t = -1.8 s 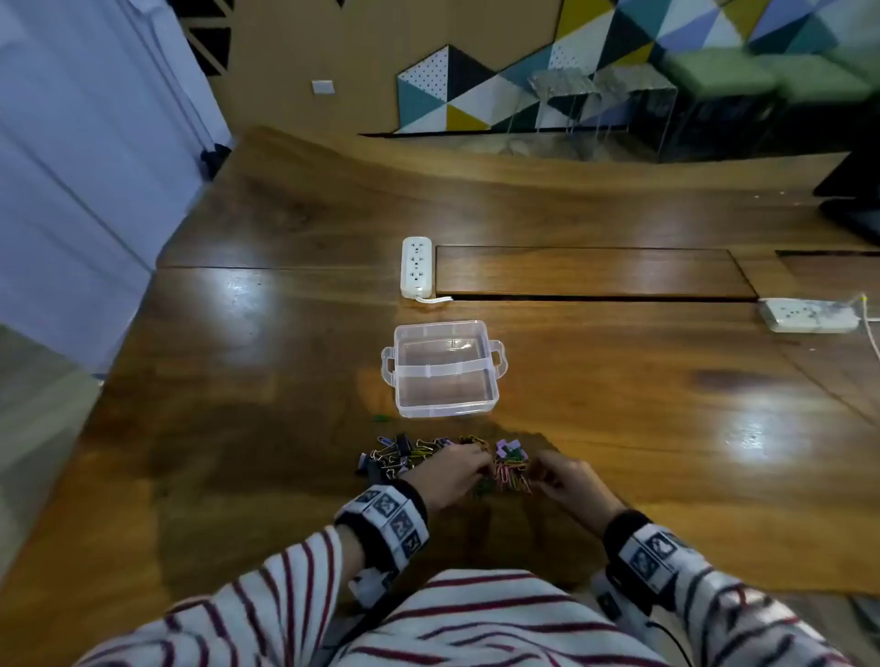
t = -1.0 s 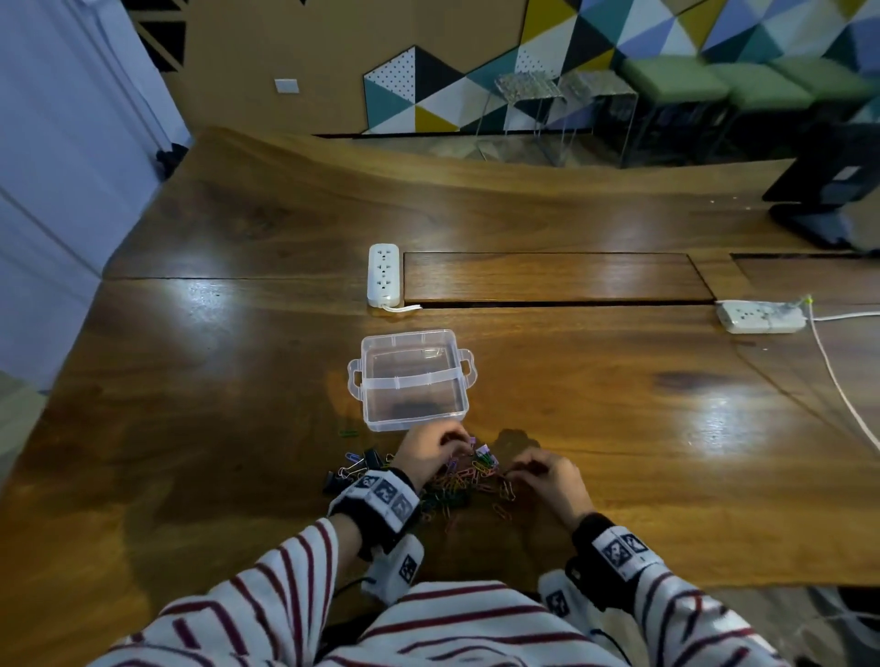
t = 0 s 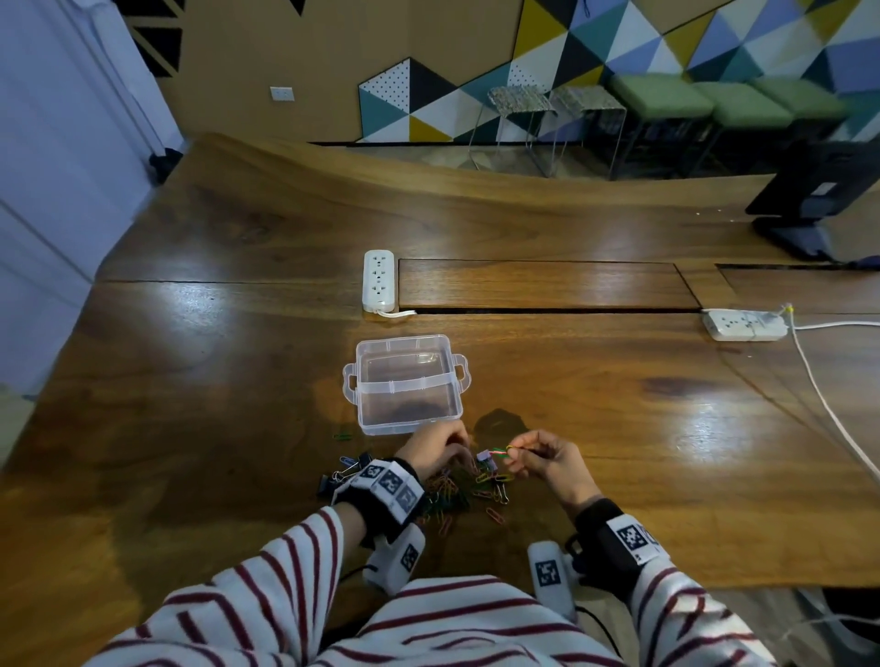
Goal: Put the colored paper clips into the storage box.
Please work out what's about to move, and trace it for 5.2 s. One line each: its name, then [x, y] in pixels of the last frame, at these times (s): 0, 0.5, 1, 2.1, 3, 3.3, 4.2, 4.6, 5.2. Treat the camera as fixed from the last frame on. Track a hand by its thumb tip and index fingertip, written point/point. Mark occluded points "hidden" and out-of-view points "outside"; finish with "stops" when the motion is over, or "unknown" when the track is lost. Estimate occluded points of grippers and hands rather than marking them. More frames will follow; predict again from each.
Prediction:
green paper clip: [499, 451] [446, 402] hidden hidden hidden hidden hidden hidden hidden
orange paper clip: hidden hidden hidden hidden hidden hidden [498, 456] [470, 409] hidden
left hand: [467, 442]/[470, 444] [410, 377]/[409, 390] [439, 393]/[447, 392] [434, 406]/[440, 407] [449, 453]/[460, 447] [457, 503]/[478, 463] [477, 473]/[478, 467] [409, 399]/[411, 392] [453, 443]/[465, 443]
right hand: [510, 455]/[510, 449] [457, 405]/[453, 400] [500, 471]/[488, 459] [498, 462]/[504, 457] [491, 433]/[478, 429] [497, 496]/[478, 456] [501, 469]/[505, 461] [476, 423]/[478, 416] [517, 427]/[504, 417]

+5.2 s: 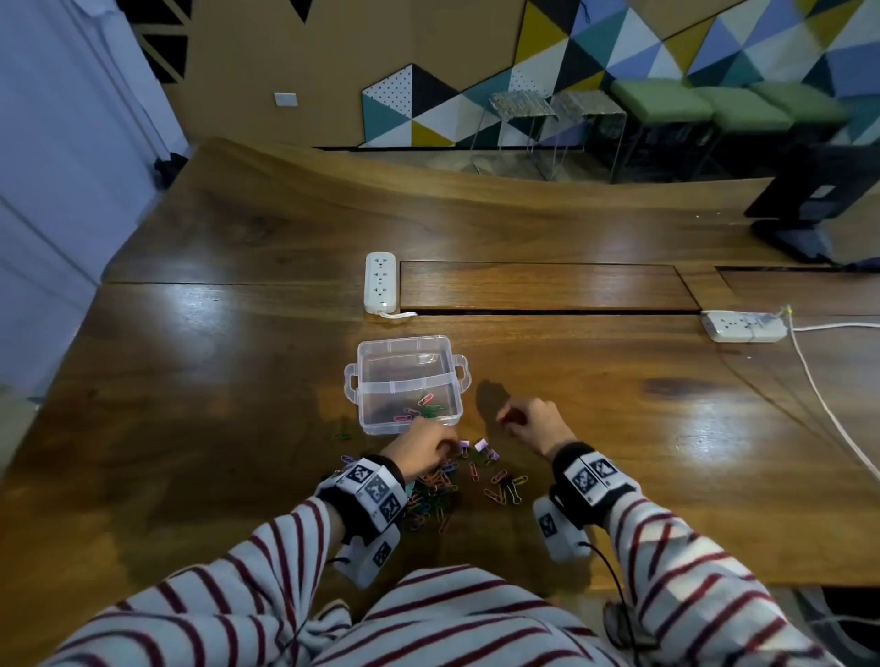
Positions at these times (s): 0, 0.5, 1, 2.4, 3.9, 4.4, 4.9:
left hand: [449, 441]/[461, 441] [471, 460]/[490, 446] [481, 463]/[488, 459] [404, 389]/[412, 386] [437, 443]/[451, 449] [454, 463]/[464, 458] [455, 456]/[463, 459]
right hand: [511, 425]/[499, 415] [526, 472]/[520, 453] [517, 485]/[508, 471] [469, 399]/[463, 393] [508, 495]/[496, 465] [508, 496]/[497, 462] [499, 494]/[491, 465]

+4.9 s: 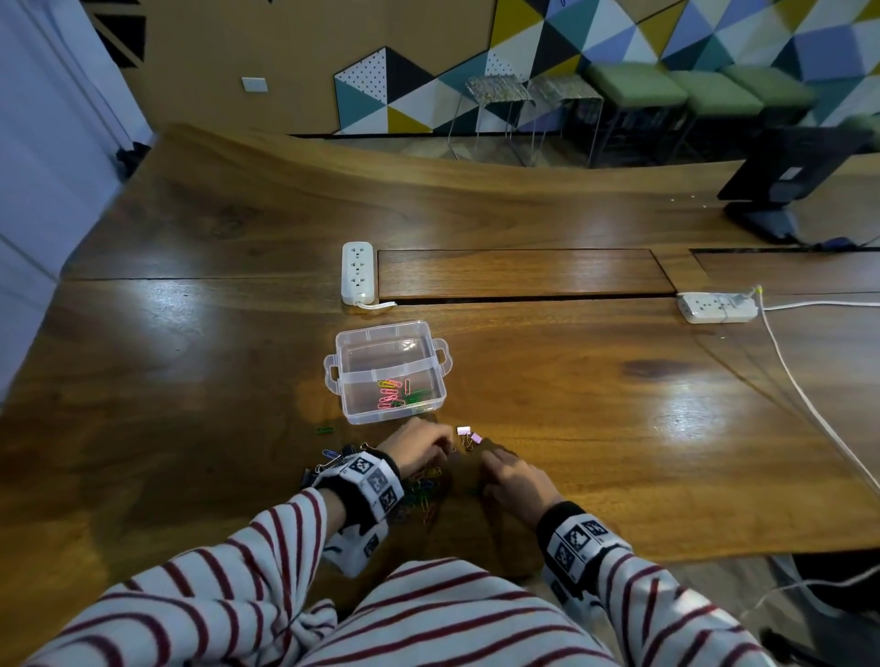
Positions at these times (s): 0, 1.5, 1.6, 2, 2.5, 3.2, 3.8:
left hand: [442, 446]/[451, 449] [406, 483]/[418, 473] [408, 482]/[422, 463] [421, 466]/[421, 458] [418, 436]/[424, 429] [401, 453]/[399, 453] [423, 462]/[422, 470]
right hand: [487, 482]/[479, 454] [441, 476]/[430, 455] [441, 481]/[427, 447] [452, 472]/[442, 455] [459, 461]/[467, 452] [459, 464]/[455, 453] [440, 478]/[432, 467]

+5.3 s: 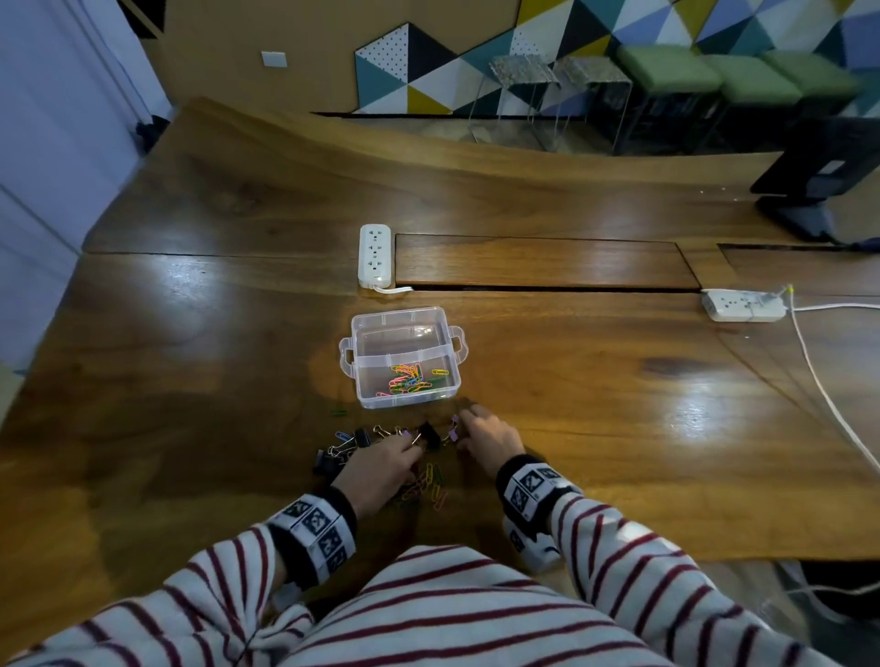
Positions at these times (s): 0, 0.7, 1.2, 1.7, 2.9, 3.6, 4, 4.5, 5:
yellow paper clip: hidden hidden [479, 443] [460, 387] hidden hidden hidden hidden hidden
left hand: [415, 465]/[425, 445] [418, 492]/[428, 461] [424, 471]/[431, 451] [409, 363]/[410, 353] [412, 483]/[430, 447] [423, 478]/[431, 462] [402, 434]/[405, 429] [393, 372]/[394, 366] [410, 404]/[423, 403]
right hand: [463, 440]/[462, 420] [446, 468]/[436, 454] [473, 457]/[475, 447] [456, 401]/[455, 396] [443, 471]/[434, 445] [458, 464]/[455, 450] [442, 396]/[434, 390] [439, 392]/[427, 384] [440, 470]/[427, 444]

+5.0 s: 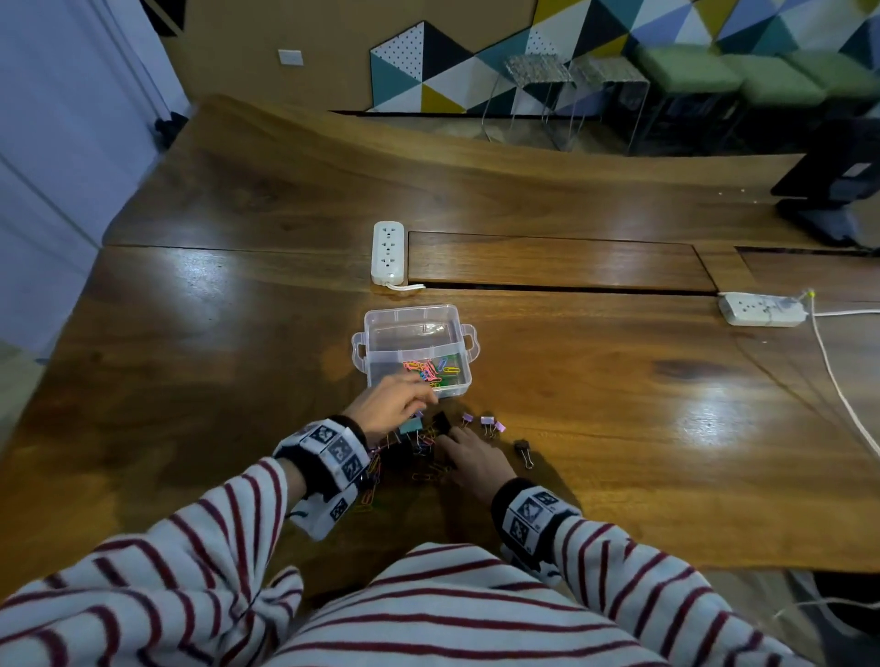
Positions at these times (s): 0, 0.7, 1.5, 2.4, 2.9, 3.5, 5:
left hand: [421, 401]/[434, 400] [432, 427]/[445, 419] [428, 417]/[434, 416] [409, 365]/[419, 357] [362, 463]/[374, 457] [371, 515]/[377, 475] [355, 496]/[363, 487]
right hand: [450, 468]/[438, 441] [454, 469]/[447, 449] [489, 450]/[488, 445] [456, 383]/[447, 381] [431, 423]/[436, 413] [441, 464]/[435, 449] [459, 414]/[458, 408]

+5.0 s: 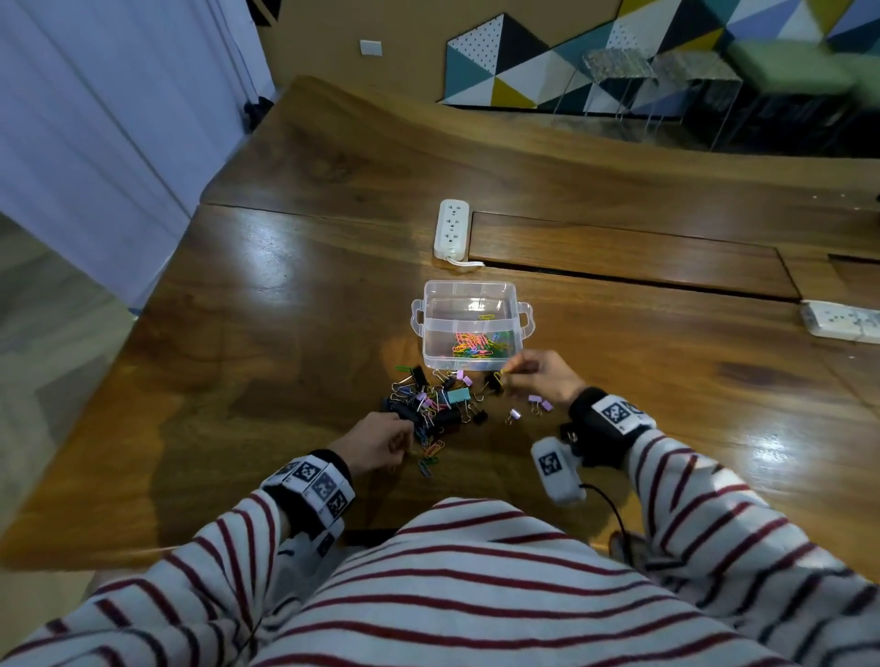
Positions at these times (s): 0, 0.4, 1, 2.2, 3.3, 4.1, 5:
left hand: [402, 448]/[410, 442] [398, 423]/[400, 420] [443, 335]/[443, 329] [435, 478]/[444, 441] [422, 365]/[421, 362] [401, 385]/[408, 370] [434, 413]/[437, 409]
right hand: [509, 384]/[510, 377] [493, 336]/[488, 333] [447, 471]/[433, 463] [516, 391]/[513, 379] [487, 409]/[473, 406] [491, 442]/[487, 415] [481, 410]/[478, 403]

